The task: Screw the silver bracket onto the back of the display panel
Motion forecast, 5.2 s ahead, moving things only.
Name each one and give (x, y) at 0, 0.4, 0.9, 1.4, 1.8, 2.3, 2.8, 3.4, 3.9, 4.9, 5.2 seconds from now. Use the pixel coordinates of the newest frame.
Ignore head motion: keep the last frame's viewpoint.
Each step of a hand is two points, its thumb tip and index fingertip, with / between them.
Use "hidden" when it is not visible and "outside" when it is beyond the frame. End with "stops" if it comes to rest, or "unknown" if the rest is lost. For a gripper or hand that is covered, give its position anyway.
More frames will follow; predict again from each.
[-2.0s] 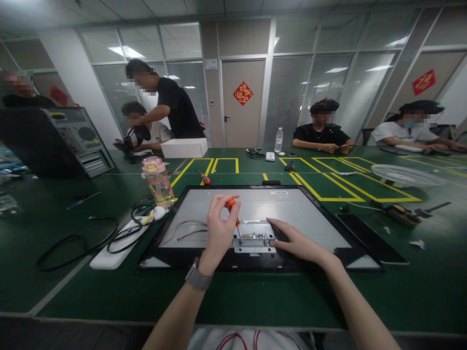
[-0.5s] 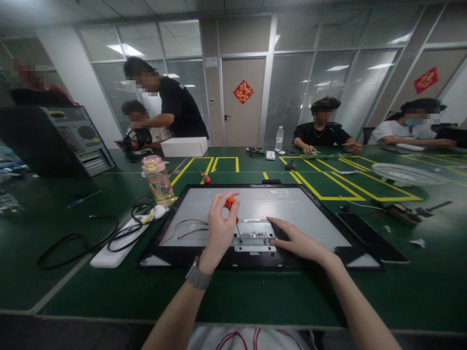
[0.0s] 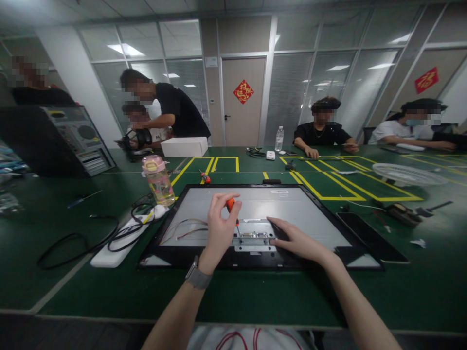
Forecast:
left hand: (236, 202)/(240, 196) (239, 202)/(241, 196) (235, 201)/(240, 195) (231, 201)/(239, 192) (232, 200)/(238, 192) (237, 201)/(239, 195) (229, 199)/(235, 187) (235, 201)/(238, 192) (237, 202)/(239, 194) (235, 202)/(240, 192) (240, 203)/(237, 195)

